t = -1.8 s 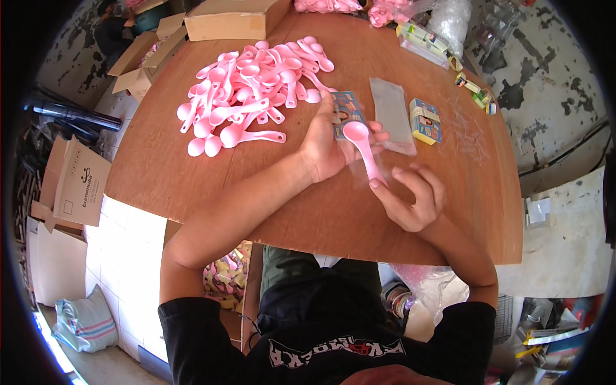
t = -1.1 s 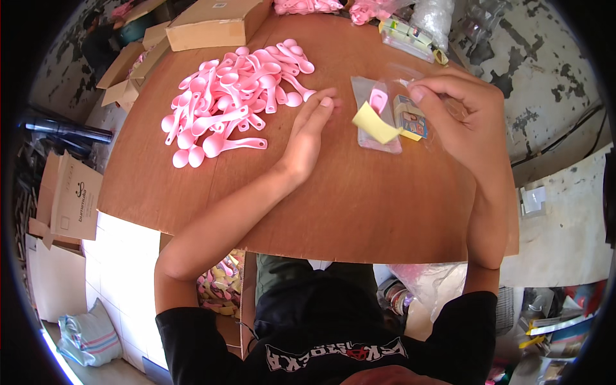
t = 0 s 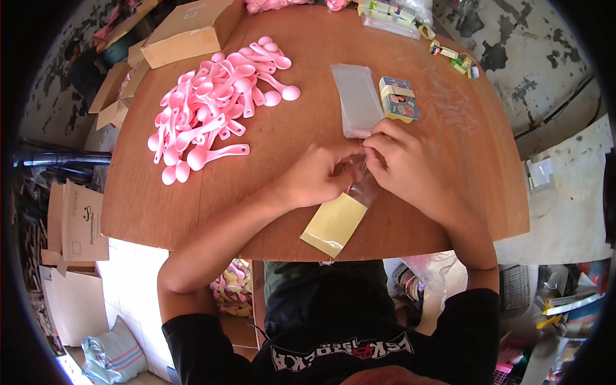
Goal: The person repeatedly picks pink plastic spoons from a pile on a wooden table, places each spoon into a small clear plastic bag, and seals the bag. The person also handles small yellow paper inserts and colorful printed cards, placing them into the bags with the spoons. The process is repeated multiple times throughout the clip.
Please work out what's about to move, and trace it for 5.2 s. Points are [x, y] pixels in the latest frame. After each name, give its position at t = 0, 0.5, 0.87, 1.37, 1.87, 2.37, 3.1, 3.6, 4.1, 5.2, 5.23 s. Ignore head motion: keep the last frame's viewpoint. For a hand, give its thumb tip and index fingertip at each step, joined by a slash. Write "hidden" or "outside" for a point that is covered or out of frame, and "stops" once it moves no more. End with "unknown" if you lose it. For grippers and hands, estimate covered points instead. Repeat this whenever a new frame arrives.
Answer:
pink plastic spoon: [345, 173] [347, 184] [346, 180] [345, 174] [343, 168] [357, 126] [352, 156] [349, 143] [348, 149] hidden hidden
clear plastic bag: [345, 207] [346, 199] [342, 202] [343, 200] [348, 185] [368, 136] [373, 165] [361, 170] [362, 172] [230, 269] [233, 268]
printed card with yellow back: [334, 224] [329, 223] [331, 224] [327, 220] [332, 208] [352, 164] [371, 188] [359, 181] [360, 182] [228, 270] [230, 268]
left hand: [349, 174]/[367, 159] [351, 173]/[366, 155] [349, 173]/[364, 157] [351, 171]/[367, 154] [354, 152]/[362, 139] [311, 108]/[346, 117] [359, 149]/[362, 138] [343, 136]/[350, 129] [336, 142]/[349, 138] [247, 297]/[250, 277] [258, 304]/[263, 283]
right hand: [374, 150]/[378, 151] [384, 137]/[385, 136] [369, 154]/[372, 151] [371, 145]/[376, 145] [452, 93]/[452, 87] [393, 121]/[394, 116] [398, 131]/[387, 129] [387, 134]/[379, 128] [391, 143]/[379, 144] [365, 148]/[368, 125] [363, 151]/[366, 126]

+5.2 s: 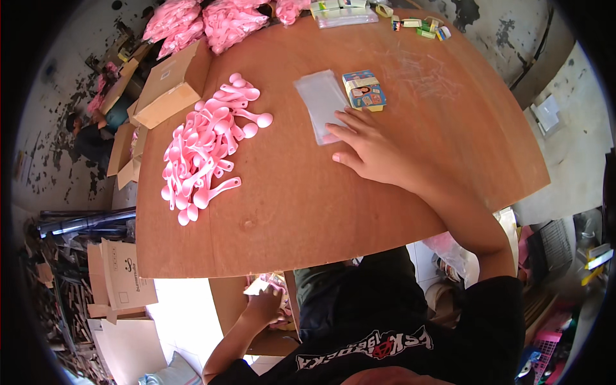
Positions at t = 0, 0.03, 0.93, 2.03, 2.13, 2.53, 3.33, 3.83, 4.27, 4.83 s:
pink plastic spoon: [254, 117] [254, 117] [254, 117] [254, 117] [254, 117] [254, 117] [254, 117] [254, 117] [254, 117] [265, 112]
clear plastic bag: hidden hidden [321, 149] [285, 131] [284, 132] [288, 137] [265, 174] [296, 109] [284, 153] [308, 168]
printed card with yellow back: hidden hidden hidden [334, 117] [331, 120] [325, 146] [311, 126] [303, 115] [277, 130] [287, 133]
left hand: [278, 309]/[279, 290] [288, 314]/[290, 293] [313, 149]/[317, 136] [309, 142]/[314, 137] [312, 145]/[317, 139] [320, 157]/[321, 151] [338, 180]/[343, 160] [286, 128]/[321, 122] [282, 117]/[297, 118] [310, 131]/[315, 127]
right hand: [341, 150]/[338, 128] [340, 153]/[338, 129] [337, 166]/[328, 146] [363, 114]/[364, 108] [361, 115]/[362, 109] [351, 136]/[350, 129] [334, 176]/[328, 166] [345, 156]/[326, 130] [309, 178]/[291, 173] [245, 104]/[241, 93]

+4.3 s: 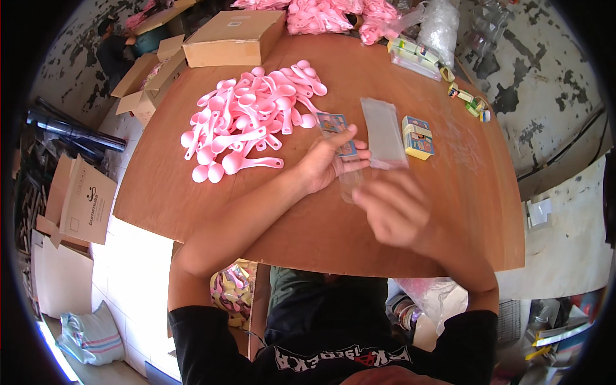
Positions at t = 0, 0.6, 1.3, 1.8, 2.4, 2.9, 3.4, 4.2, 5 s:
pink plastic spoon: [310, 105] [319, 111] [361, 236] [366, 203] [366, 190] [412, 147] [398, 139] [361, 202] [362, 199]
clear plastic bag: [345, 159] [349, 181] [347, 157] [341, 156] [354, 181] [401, 151] [409, 141] [354, 221] [363, 212]
printed card with yellow back: [338, 135] [344, 142] [339, 135] [338, 136] [351, 149] [391, 155] [400, 161] [341, 233] [349, 233]
left hand: [351, 126]/[358, 133] [369, 151]/[370, 148] [336, 111]/[354, 131] [327, 110]/[351, 131] [337, 126]/[375, 160] [344, 124]/[369, 142] [361, 138]/[351, 114] [381, 190]/[387, 179] [377, 190]/[388, 173]
right hand: [369, 192]/[359, 182] [304, 94]/[305, 82] [372, 262]/[375, 260] [372, 234]/[376, 231] [372, 216]/[376, 212] [422, 145]/[427, 132] [426, 124]/[424, 99] [392, 179]/[395, 172] [431, 161]/[429, 163]

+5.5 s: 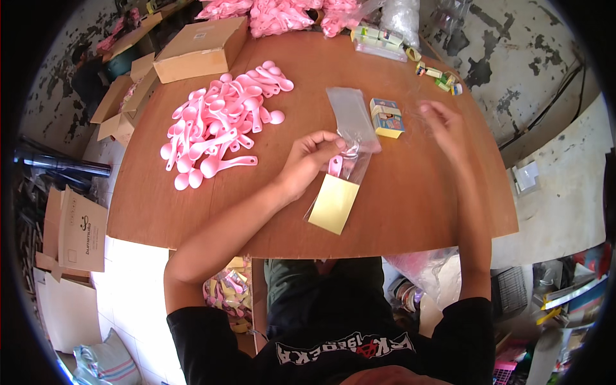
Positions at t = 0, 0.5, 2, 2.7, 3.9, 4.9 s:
pink plastic spoon: [335, 166] [360, 104] [338, 148] [336, 149] [337, 145] hidden
clear plastic bag: [339, 186] [365, 118] [350, 171] [347, 174] [345, 174] hidden
printed card with yellow back: [333, 203] [363, 127] [349, 180] [345, 181] [343, 183] hidden
left hand: [343, 142]/[348, 145] [298, 111]/[319, 105] [329, 139]/[339, 133] [326, 143]/[340, 140] [333, 144]/[339, 137] [277, 305]/[274, 283]
right hand: [427, 115]/[426, 110] [376, 115]/[374, 110] [374, 145]/[367, 141] [374, 148]/[363, 149] [362, 161]/[367, 155] [351, 158]/[356, 142]

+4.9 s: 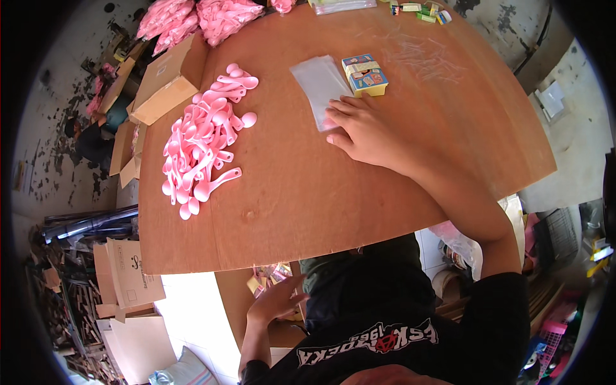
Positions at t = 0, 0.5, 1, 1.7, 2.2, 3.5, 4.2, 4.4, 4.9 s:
clear plastic bag: hidden hidden [313, 103] [298, 106] [285, 111] [279, 119] [298, 130] [300, 135] [302, 135]
printed card with yellow back: hidden hidden hidden hidden [361, 78] [323, 112] [307, 132] [306, 139] [303, 149]
left hand: [307, 300]/[302, 279] [315, 146]/[327, 129] [303, 138]/[312, 118] [304, 129]/[304, 119] [302, 124]/[302, 111] [313, 131]/[312, 123] [313, 134]/[308, 116] [312, 135]/[308, 114] [308, 132]/[305, 111]
right hand: [330, 136]/[331, 117] [326, 142]/[326, 116] [327, 140]/[326, 111] [343, 111]/[334, 95] [374, 83]/[371, 80] [343, 95]/[342, 91] [328, 125]/[324, 119] [326, 132]/[319, 124] [326, 129]/[317, 123]

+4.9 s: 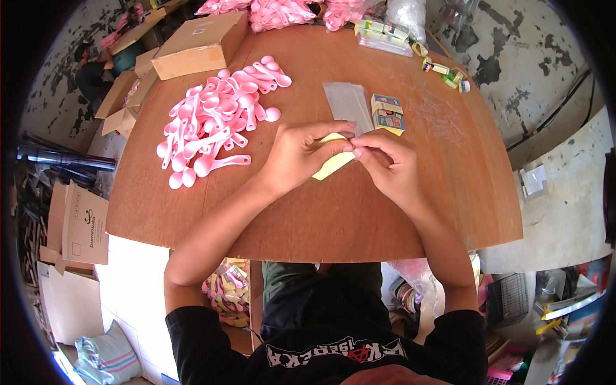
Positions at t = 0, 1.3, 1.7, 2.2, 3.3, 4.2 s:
pink plastic spoon: [277, 77] [277, 77] [277, 77] [277, 77] [305, 54] [343, 100]
clear plastic bag: [337, 146] hidden [330, 111] [305, 132] [318, 138] [300, 121]
printed card with yellow back: [333, 159] hidden hidden [306, 121] [309, 113] [292, 111]
left hand: [344, 146]/[347, 127] [362, 171]/[368, 155] [326, 119]/[347, 123] [312, 104]/[324, 117] [328, 114]/[335, 118] [300, 97]/[306, 103]
right hand: [360, 149]/[355, 141] [340, 172]/[339, 156] [362, 143]/[358, 127] [328, 147]/[320, 135] [310, 56]/[315, 50] [351, 117]/[362, 115]

